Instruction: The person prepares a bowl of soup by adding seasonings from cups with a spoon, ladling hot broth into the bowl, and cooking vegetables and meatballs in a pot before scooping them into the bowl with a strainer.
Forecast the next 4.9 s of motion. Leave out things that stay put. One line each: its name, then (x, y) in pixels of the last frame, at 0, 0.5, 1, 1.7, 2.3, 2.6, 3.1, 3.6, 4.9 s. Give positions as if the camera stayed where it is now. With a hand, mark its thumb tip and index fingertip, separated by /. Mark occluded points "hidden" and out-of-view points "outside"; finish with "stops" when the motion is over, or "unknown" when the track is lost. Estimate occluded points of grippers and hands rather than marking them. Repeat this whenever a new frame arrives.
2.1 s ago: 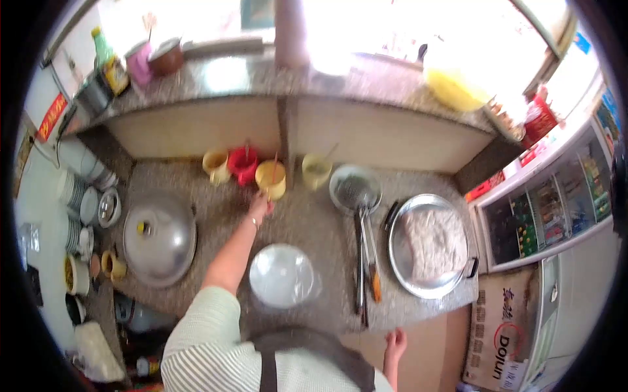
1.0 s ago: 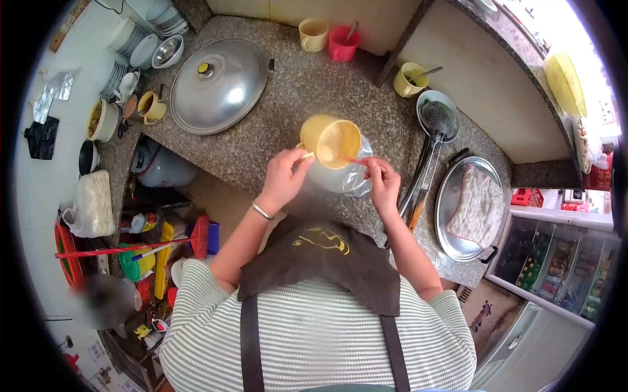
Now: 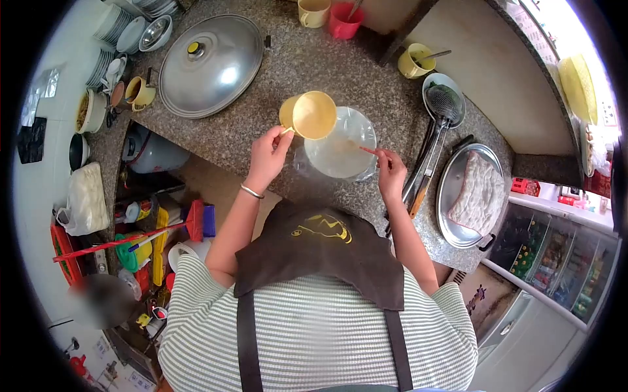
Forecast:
orange-yellow mug of white seasoning: (309, 115) (347, 80) (369, 43) stops
small pink plastic spoon: (365, 149) (363, 96) (367, 25) stops
pale yellow mug of chopped scallions: (415, 61) (415, 61) (415, 61) (395, 113) (360, 127) (352, 130) (315, 106) (396, 88) (415, 62)
flat-handled metal spoon: (433, 57) (433, 57) (433, 57) (401, 127) (367, 145) (365, 153) (382, 140) (395, 97) (428, 68)
red plastic mug: (344, 21) (344, 21) (344, 21) (344, 21) (344, 21) (344, 21) (344, 21) (344, 21) (305, 135)
short metal spoon: (354, 10) (354, 10) (354, 10) (354, 10) (354, 10) (354, 10) (354, 10) (354, 10) (328, 133)
left hand: (290, 134)/(287, 133) (327, 89)/(325, 94) (392, 72)/(385, 64) (374, 134)/(371, 129) (335, 158)/(333, 154) (332, 162)/(328, 158) (300, 134)/(296, 132) (380, 97)/(378, 94) (280, 158)/(279, 159)
right hand: (381, 153)/(379, 152) (384, 116)/(390, 102) (421, 212)/(422, 207) (428, 130)/(433, 121) (396, 162)/(391, 156) (394, 167)/(386, 161) (408, 164)/(403, 157) (417, 152)/(429, 140) (333, 126)/(330, 116)

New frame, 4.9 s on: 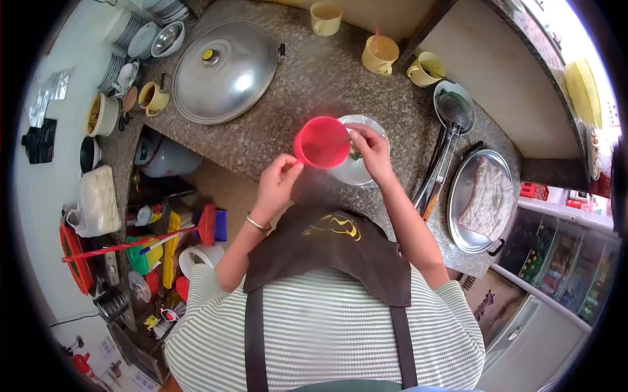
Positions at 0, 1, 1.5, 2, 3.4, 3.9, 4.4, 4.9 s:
red plastic mug: (323, 143) (337, 136) (346, 57) (355, 34) stops
short metal spoon: (342, 140) (366, 138) (360, 59) (366, 25) stops
yellow mug of amber oil: (326, 19) (326, 19) (326, 19) (325, 16) (314, 140) (330, 147) (330, 151) (339, 154)
long thin metal spoon: hidden hidden hidden hidden (343, 150) (380, 157) (388, 155) (376, 165)
left hand: (299, 166)/(298, 167) (309, 151)/(307, 153) (328, 65)/(329, 69) (327, 24)/(324, 24) (294, 169)/(295, 171) (309, 174)/(308, 174) (308, 178)/(308, 179) (316, 180)/(316, 180)
right hand: (351, 135)/(347, 124) (405, 146)/(400, 139) (410, 168)/(417, 158) (396, 192)/(400, 184) (364, 171)/(362, 168) (414, 175)/(409, 171) (419, 188)/(417, 183) (405, 181)/(402, 176)

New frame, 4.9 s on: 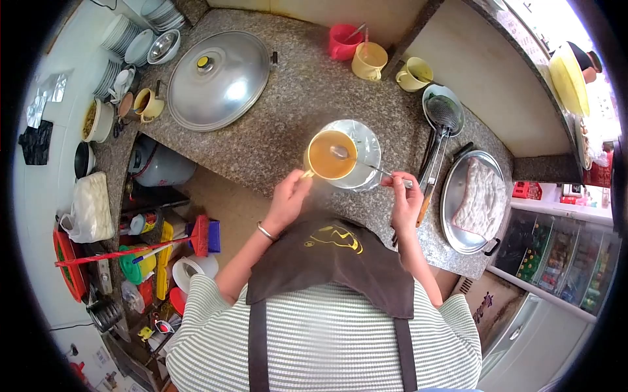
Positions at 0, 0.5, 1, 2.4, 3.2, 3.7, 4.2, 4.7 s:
yellow mug of amber oil: (331, 155) (323, 154) (306, 156) (313, 30) stops
long thin metal spoon: (367, 165) (385, 158) (394, 157) hidden hidden hidden hidden hidden
yellow mug of dark sauce: (148, 104) (148, 104) (148, 104) (148, 104) (148, 104) (144, 104) (145, 130) (225, 154)
black spoon with blue handle tip: hidden hidden hidden hidden (129, 112) (128, 108) (159, 119) (234, 148)
left hand: (308, 180)/(309, 181) (302, 180)/(302, 183) (288, 185)/(288, 187) (305, 39)/(306, 42) (162, 135)/(157, 136) (143, 118)/(147, 119) (135, 145)/(137, 147) (209, 165)/(211, 165)
right hand: (397, 179)/(393, 175) (419, 178)/(415, 173) (423, 184)/(420, 178) (349, 198)/(365, 192) (337, 194)/(346, 181) (268, 186)/(277, 179) (138, 116)/(139, 103) (270, 148)/(275, 147)

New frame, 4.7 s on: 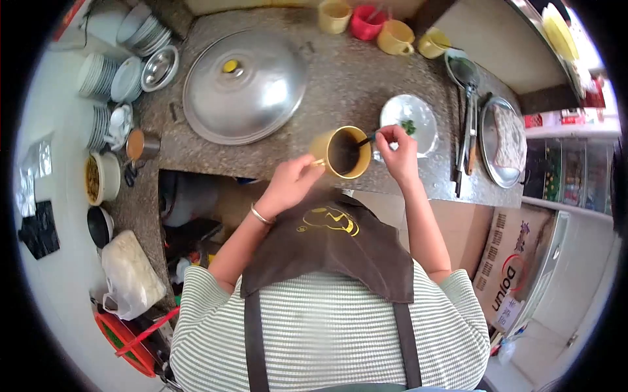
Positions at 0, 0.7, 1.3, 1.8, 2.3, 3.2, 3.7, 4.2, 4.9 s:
yellow mug of dark sauce: (343, 152) (402, 144) (377, 149) (215, 158) (162, 142) (161, 141) (161, 141) (161, 141) hidden
black spoon with blue handle tip: (363, 142) (457, 139) (420, 145) (212, 155) hidden hidden hidden (150, 131) hidden
long black ladle: (465, 113) (465, 113) (465, 113) (465, 113) (465, 113) (465, 113) (486, 108) (454, 126) (296, 107)
large domed steel lid with yellow knob: (244, 87) (244, 87) (244, 87) (244, 87) (244, 87) (244, 87) (244, 87) (244, 85) (140, 134)
left hand: (321, 170)/(316, 170) (390, 160)/(386, 162) (360, 168)/(357, 171) (206, 183)/(214, 183) (163, 156)/(166, 152) (235, 166)/(230, 166) (232, 113)/(223, 107) (235, 68)/(230, 55) (100, 134)/(94, 122)
right hand: (380, 135)/(382, 133) (471, 144)/(468, 144) (442, 145)/(440, 147) (321, 158)/(322, 147) (376, 176)/(379, 169) (468, 160)/(475, 158) (470, 175)/(472, 175) (393, 201)/(396, 198) (297, 123)/(299, 110)

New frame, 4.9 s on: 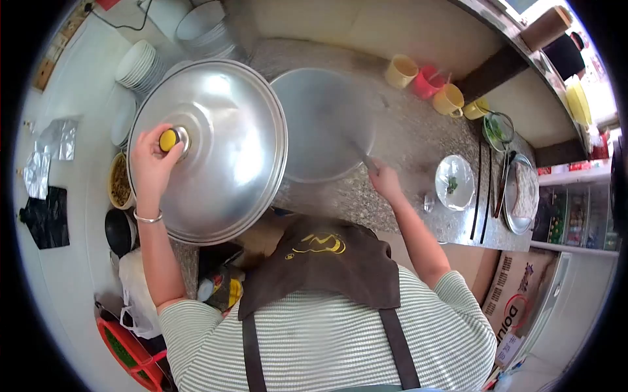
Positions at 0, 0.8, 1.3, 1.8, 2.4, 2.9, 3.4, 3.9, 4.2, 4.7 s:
long black ladle: (359, 153) (347, 148) (433, 173) (478, 225) (515, 231) (481, 221) (414, 142) (389, 149) (375, 153) (468, 212)
large domed steel lid with yellow knob: (208, 152) (226, 146) (282, 125) (326, 124) (329, 128) (320, 132) (270, 139) (212, 191) (244, 166) (328, 128)
left hand: (177, 144)/(169, 127) (194, 138)/(187, 118) (270, 105)/(271, 84) (326, 107)/(330, 87) (330, 111)/(335, 93) (321, 115)/(323, 99) (240, 128)/(244, 101) (178, 195)/(173, 170) (222, 156)/(219, 135) (330, 113)/(335, 98)
right hand: (370, 172)/(373, 160) (388, 194)/(380, 185) (458, 259)/(453, 246) (468, 293)/(469, 284) (485, 305)/(492, 295) (463, 296)/(471, 288) (439, 241)/(441, 225) (359, 173)/(360, 164) (420, 216)/(414, 205) (458, 294)/(462, 281)

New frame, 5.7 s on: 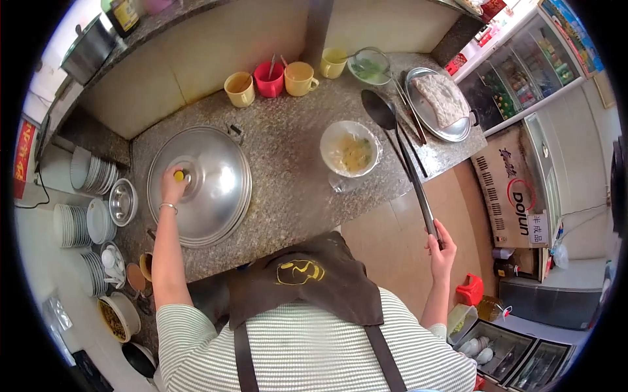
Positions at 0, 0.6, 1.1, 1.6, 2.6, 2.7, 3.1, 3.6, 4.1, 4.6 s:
long black ladle: (401, 145) (396, 99) (382, 99) (377, 102) stops
wire strainer with wooden handle: (391, 84) (391, 84) (391, 84) (391, 84) (399, 80) (408, 62) (483, 106) (501, 115) (469, 106) (411, 94)
flat round steel lid: (438, 104) (438, 104) (438, 104) (438, 104) (438, 104) (438, 104) (440, 105) (444, 87) (325, 132) (259, 185)
white cloth with pink edging: (442, 98) (442, 98) (442, 98) (442, 98) (442, 98) (442, 98) (445, 100) (446, 77) (327, 124) (253, 179)
left hand: (184, 180)/(180, 170) (203, 186)/(187, 172) (200, 184)/(185, 174) (227, 164)/(214, 156) (439, 145)/(435, 139) (437, 135)/(432, 130) (462, 97)/(459, 86) (473, 67)/(464, 56) (354, 104)/(340, 91) (268, 169)/(245, 164)
right hand: (431, 237)/(436, 221) (423, 155)/(425, 144) (403, 157)/(407, 146) (420, 204)/(427, 198) (430, 121)/(427, 121) (445, 121)/(443, 120) (489, 151)/(489, 153) (500, 160)/(497, 160) (488, 144)/(486, 138) (430, 130)/(432, 120)

